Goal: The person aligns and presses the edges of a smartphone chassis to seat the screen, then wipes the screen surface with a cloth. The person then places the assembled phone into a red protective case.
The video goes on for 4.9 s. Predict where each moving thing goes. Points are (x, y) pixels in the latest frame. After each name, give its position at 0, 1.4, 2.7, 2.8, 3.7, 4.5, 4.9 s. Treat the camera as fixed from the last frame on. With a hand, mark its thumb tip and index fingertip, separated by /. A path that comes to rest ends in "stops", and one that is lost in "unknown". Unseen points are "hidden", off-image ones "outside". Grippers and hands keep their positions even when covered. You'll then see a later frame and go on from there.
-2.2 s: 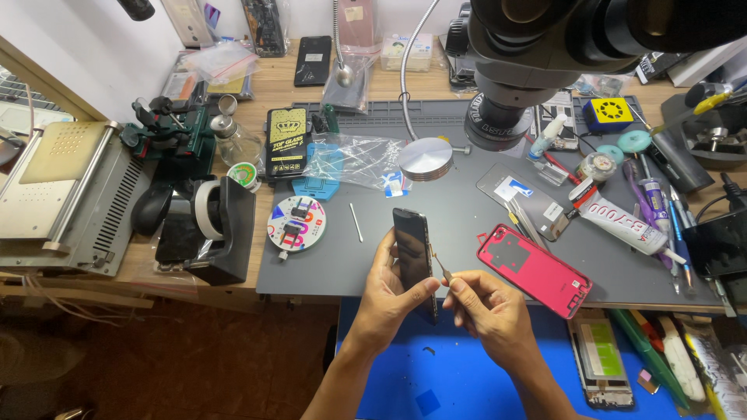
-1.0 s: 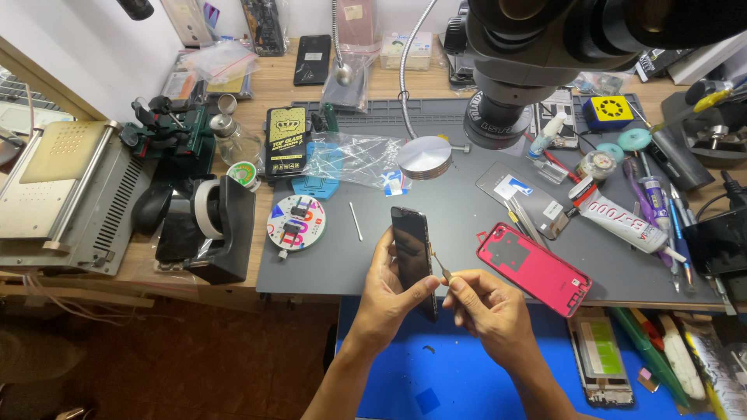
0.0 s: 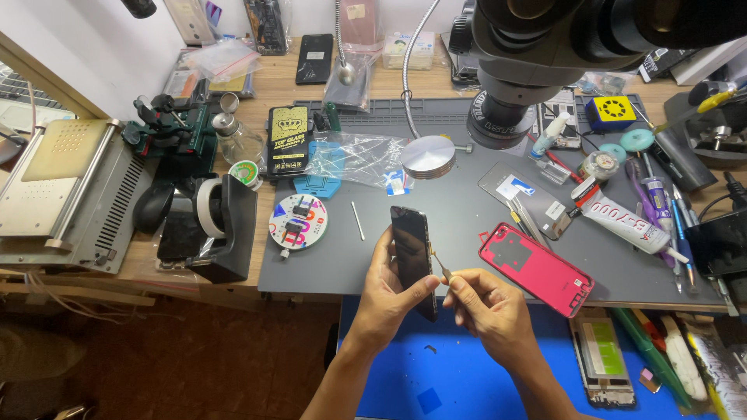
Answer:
black smartphone without back cover: (413, 261) (414, 261) (414, 261) (414, 261) (413, 261) (409, 259) (397, 275)
metal tweezers: (451, 279) (451, 278) (452, 278) (452, 278) (452, 278) (451, 280) (480, 275)
left hand: (437, 284)/(407, 226) (437, 285)/(407, 228) (440, 285)/(407, 228) (440, 285)/(407, 228) (440, 284)/(407, 227) (432, 282)/(402, 228) (370, 276)/(428, 246)
right hand: (456, 287)/(447, 292) (457, 287)/(447, 292) (457, 287)/(448, 292) (457, 287)/(448, 291) (457, 286)/(448, 293) (456, 288)/(445, 288) (486, 284)/(474, 278)

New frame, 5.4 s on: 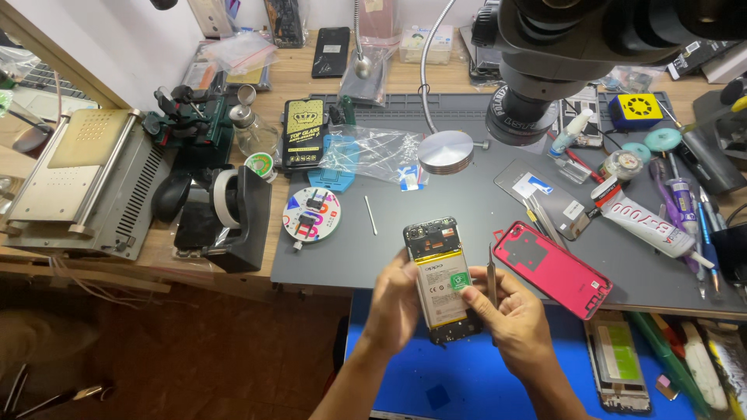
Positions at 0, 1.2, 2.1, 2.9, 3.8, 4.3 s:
black smartphone without back cover: (442, 281) (428, 269) (430, 264) stops
metal tweezers: (493, 283) (462, 275) (458, 280) (462, 280) stops
left hand: (418, 274)/(441, 256) (433, 285)/(431, 234) (449, 292)/(414, 228) (454, 292)/(415, 229) stops
right hand: (469, 297)/(468, 279) (470, 288)/(455, 280) (466, 292)/(451, 290) stops

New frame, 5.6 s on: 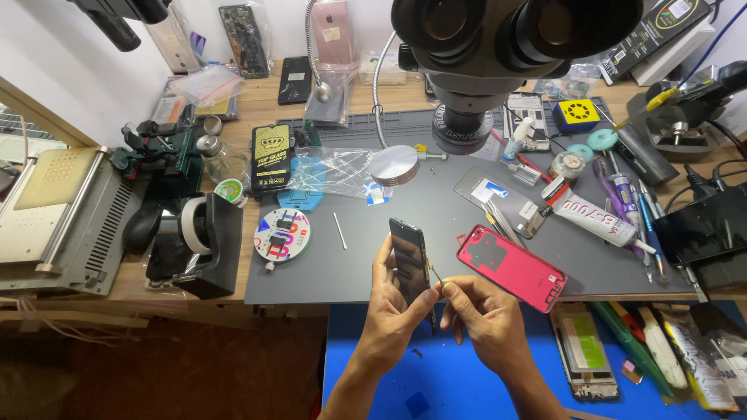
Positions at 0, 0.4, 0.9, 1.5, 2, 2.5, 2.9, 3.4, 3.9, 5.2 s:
black smartphone without back cover: (412, 272) (400, 266) (392, 264) (404, 261) (414, 274) (416, 268) (415, 267) (415, 265) (406, 266) (405, 268)
metal tweezers: (444, 286) (441, 290) (574, 244) (574, 249) (574, 249) (574, 249) (586, 260) (478, 257) (409, 268) (405, 271)
left hand: (436, 297)/(392, 240) (426, 288)/(376, 240) (404, 279)/(381, 241) (402, 277)/(382, 248) (410, 283)/(401, 248) (402, 271)/(405, 261) (399, 268)/(403, 266) (388, 250)/(401, 262) (396, 251)/(401, 261) (396, 251)/(399, 266)
right hand: (450, 295)/(436, 297) (449, 297)/(436, 289) (580, 252)/(583, 237) (431, 294)/(430, 281) (445, 274)/(439, 267) (592, 258)/(599, 248) (624, 268)/(634, 250) (521, 264)/(500, 252) (436, 289)/(431, 267) (436, 285)/(428, 267)

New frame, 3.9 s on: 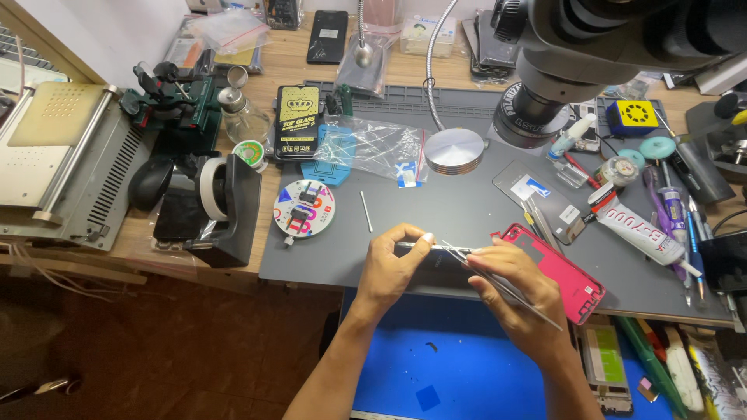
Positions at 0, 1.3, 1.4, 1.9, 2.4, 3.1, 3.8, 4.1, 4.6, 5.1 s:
metal tweezers: (502, 286) (490, 285) (490, 285) (490, 286) (491, 287) (492, 285) (490, 285) (489, 285) (485, 279) (664, 279)
right hand: (474, 290)/(472, 267) (473, 286)/(467, 265) (473, 286)/(467, 265) (473, 286)/(467, 265) (474, 286)/(466, 265) (472, 285)/(466, 265) (473, 284)/(468, 267) (473, 282)/(467, 268) (468, 277)/(462, 263) (621, 270)/(624, 258)

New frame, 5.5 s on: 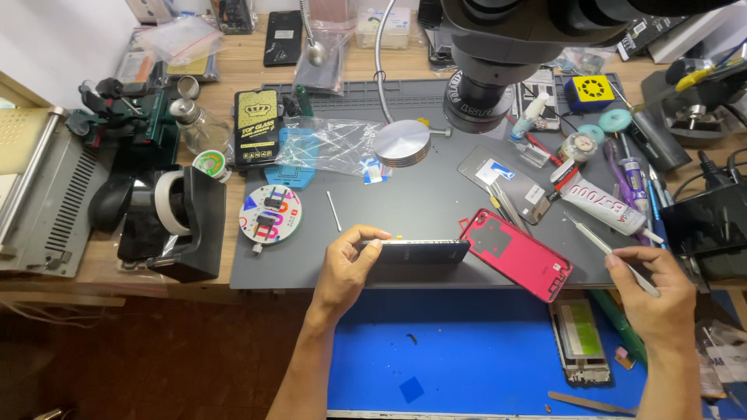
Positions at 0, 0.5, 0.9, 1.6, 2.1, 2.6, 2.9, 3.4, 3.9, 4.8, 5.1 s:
black smartphone without back cover: (417, 252) (415, 252) (408, 255) (397, 256) (400, 256) (408, 256) stops
metal tweezers: (612, 254) (589, 245) stops
right hand: (614, 267)/(617, 264) (610, 248)/(607, 239) (426, 263)/(421, 250) (410, 256)/(404, 251) (412, 260)/(404, 250) (403, 244)/(407, 255) (398, 245)/(406, 254) (396, 245)/(407, 252) (391, 251)/(402, 252) (398, 247)/(407, 249) (397, 246)/(408, 252)

